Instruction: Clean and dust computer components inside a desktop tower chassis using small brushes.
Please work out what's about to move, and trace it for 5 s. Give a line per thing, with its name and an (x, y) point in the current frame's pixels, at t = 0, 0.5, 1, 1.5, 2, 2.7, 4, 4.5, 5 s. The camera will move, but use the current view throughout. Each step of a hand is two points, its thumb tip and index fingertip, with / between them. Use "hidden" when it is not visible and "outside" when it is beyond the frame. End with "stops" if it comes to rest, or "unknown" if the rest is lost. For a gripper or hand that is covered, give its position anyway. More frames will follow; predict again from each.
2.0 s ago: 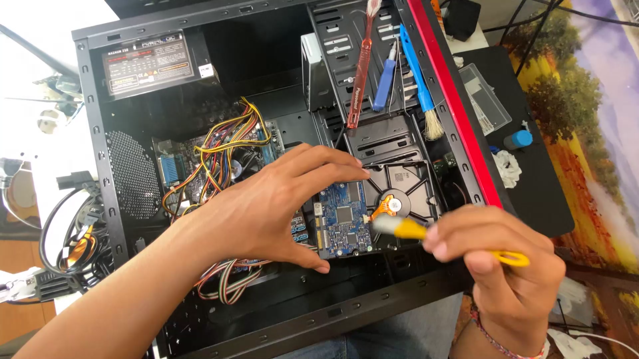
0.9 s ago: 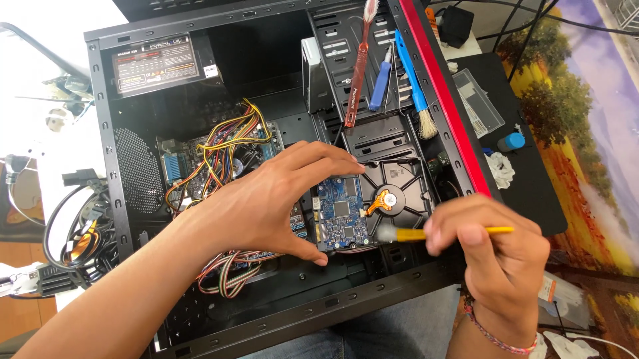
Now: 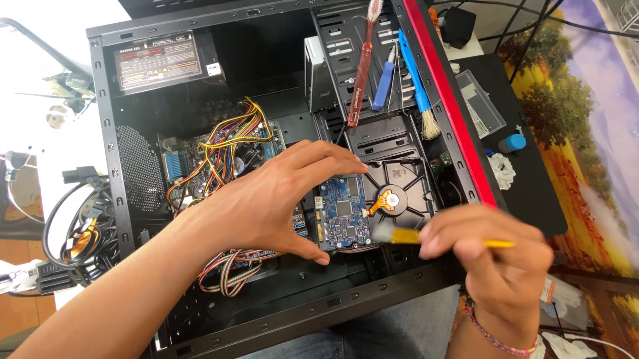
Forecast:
hard disk drive with blue circuit board: (374, 204) (375, 205) (373, 209) (367, 210) (363, 212) (371, 207) (259, 210) (206, 224) (210, 219)
small yellow brush with white bristles: (441, 238) (442, 244) (424, 259) (387, 267) (422, 261) (448, 226) (271, 146) (225, 173) (241, 192)
left hand: (323, 266)/(364, 170) (323, 266)/(365, 170) (322, 268)/(365, 173) (317, 270)/(362, 176) (315, 268)/(357, 174) (320, 260)/(358, 163) (242, 301)/(145, 154) (235, 304)/(106, 152) (229, 296)/(111, 148)
right hand: (461, 238)/(440, 248) (465, 246)/(440, 248) (448, 262)/(421, 256) (404, 272)/(384, 263) (459, 276)/(423, 256) (451, 245)/(439, 229) (286, 256)/(264, 150) (216, 225)/(218, 167) (220, 221)/(231, 179)

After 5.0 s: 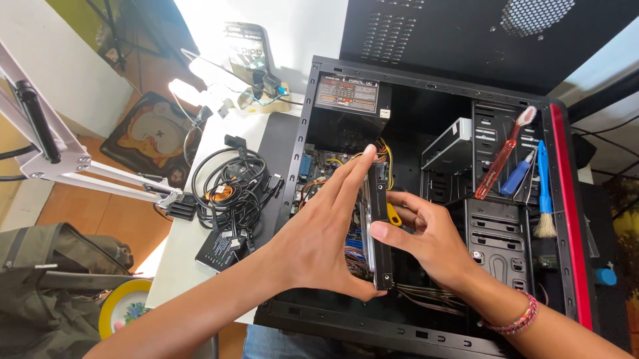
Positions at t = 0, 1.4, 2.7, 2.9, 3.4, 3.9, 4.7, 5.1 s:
hard disk drive with blue circuit board: (377, 224) (360, 237) (359, 239) (359, 239) (358, 239) (366, 217) (371, 209) (369, 210)
small yellow brush with white bristles: (392, 213) (408, 263) (394, 249) (400, 263) (417, 238) (426, 213) (423, 237) (419, 223)
left hand: (382, 290)/(366, 150) (348, 299)/(380, 169) (344, 300)/(382, 170) (345, 298)/(381, 169) (343, 297)/(383, 172) (347, 270)/(406, 152) (351, 265)/(402, 146) (349, 267)/(401, 148)
right hand: (378, 229)/(378, 199) (417, 256)/(402, 258) (403, 246)/(388, 245) (409, 255)/(394, 258) (429, 231)/(412, 233) (430, 222)/(417, 216) (432, 237)/(417, 230) (426, 225)/(413, 215)

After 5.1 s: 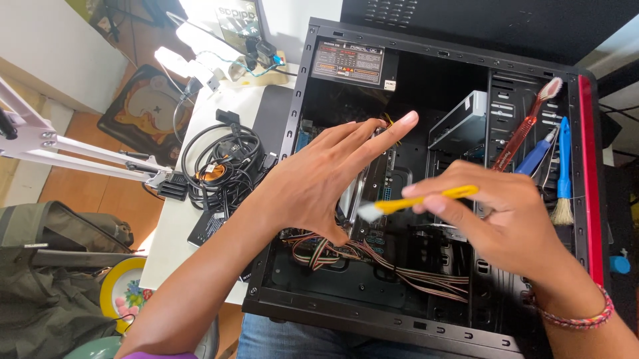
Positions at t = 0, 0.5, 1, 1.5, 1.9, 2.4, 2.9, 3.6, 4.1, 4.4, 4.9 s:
small yellow brush with white bristles: (418, 201) (437, 183) (444, 169) (437, 166) (455, 151) (461, 153) (466, 141) (416, 193) (401, 224) (401, 227) (429, 191)
left hand: (342, 247)/(401, 117) (342, 245)/(390, 111) (342, 245)/(388, 114) (339, 243)/(397, 111) (336, 246)/(398, 111) (336, 248)/(400, 113) stops
right hand: (426, 204)/(412, 193) (453, 182)/(436, 170) (456, 171)/(444, 156) (453, 169)/(440, 153) (468, 153)/(457, 135) (475, 150)/(461, 139) (478, 142)/(467, 126) (427, 194)/(415, 188) (408, 231)/(395, 222) (410, 232)/(397, 224) (439, 193)/(429, 184)

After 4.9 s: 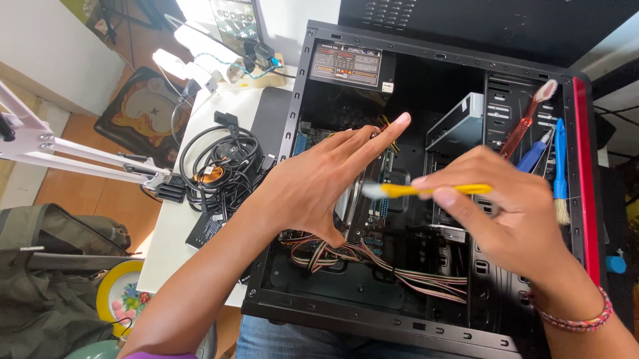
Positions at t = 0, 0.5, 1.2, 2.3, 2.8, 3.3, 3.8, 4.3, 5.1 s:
small yellow brush with white bristles: (426, 190) (442, 155) (445, 151) (399, 234) (399, 241) (414, 204) (434, 177) (449, 158) (442, 155)
right hand: (436, 193)/(426, 184) (446, 162)/(439, 145) (457, 151)/(447, 137) (410, 242)/(393, 232) (410, 249)/(394, 240) (425, 205)/(411, 194) (447, 178)/(436, 164) (461, 161)/(452, 143) (456, 158)/(444, 145)

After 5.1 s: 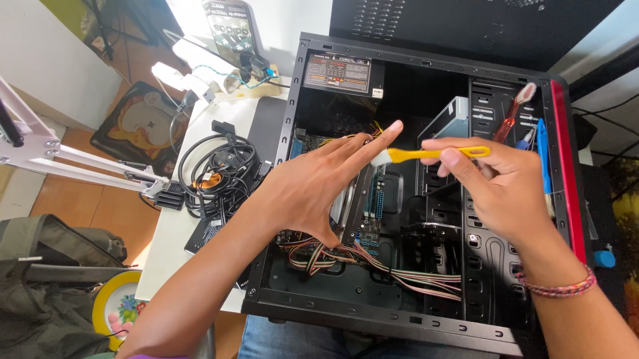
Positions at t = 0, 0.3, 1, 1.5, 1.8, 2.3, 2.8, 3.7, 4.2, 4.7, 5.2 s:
hard disk drive with blue circuit board: (351, 191) (351, 193) (354, 192) (358, 198) (362, 198) (369, 203) (381, 207) (383, 191) (370, 190) stops
small yellow brush with white bristles: (430, 155) (423, 161) (434, 152) (478, 158) (425, 169) (413, 175) (431, 173) (436, 172) (438, 199) (440, 194) (447, 186)
left hand: (332, 250)/(391, 123) (334, 249)/(391, 124) (333, 249)/(393, 122) (350, 255)/(391, 118) (351, 254)/(387, 112) (360, 255)/(362, 88) (361, 251)/(378, 95) (372, 238)/(384, 147) (362, 235)/(353, 159) (361, 232)/(354, 155) (365, 231)/(350, 154)
right hand: (444, 156)/(432, 145) (433, 164)/(422, 148) (445, 154)/(434, 141) (488, 135)/(469, 146) (399, 193)/(400, 162) (380, 221)/(365, 159) (388, 216)/(387, 151) (394, 229)/(407, 152) (433, 192)/(414, 197) (432, 186)/(423, 196) (438, 176)/(438, 191)

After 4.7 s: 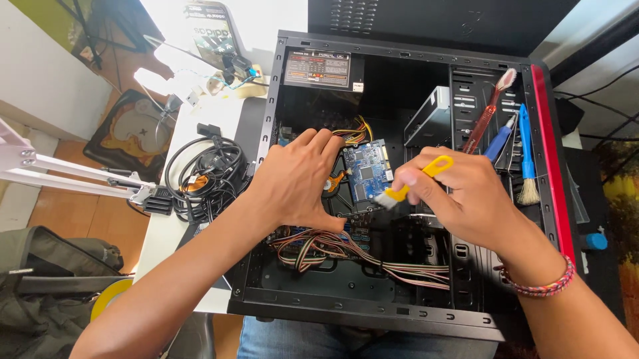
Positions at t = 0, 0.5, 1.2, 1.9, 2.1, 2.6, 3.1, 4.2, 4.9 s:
hard disk drive with blue circuit board: (349, 179) (349, 180) (350, 178) (353, 178) (353, 176) (355, 181) (357, 186) (356, 191) (353, 192)
small yellow brush with white bristles: (414, 182) (421, 173) (435, 157) (469, 139) (445, 141) (415, 151) (392, 161) (393, 162) (426, 167)
left hand: (343, 226)/(332, 149) (347, 224)/(328, 147) (348, 223)/(331, 145) (347, 221)/(340, 143) (349, 221)/(343, 136) (348, 225)/(351, 138) (350, 232)/(357, 134) (342, 234)/(349, 151) (342, 233)/(357, 147)
right hand: (405, 173)/(400, 185) (412, 164)/(414, 179) (426, 142)/(423, 163) (467, 119)/(448, 140) (424, 139)/(409, 129) (383, 232)/(388, 137) (366, 229)/(374, 144) (370, 229)/(369, 137) (418, 166)/(415, 160)

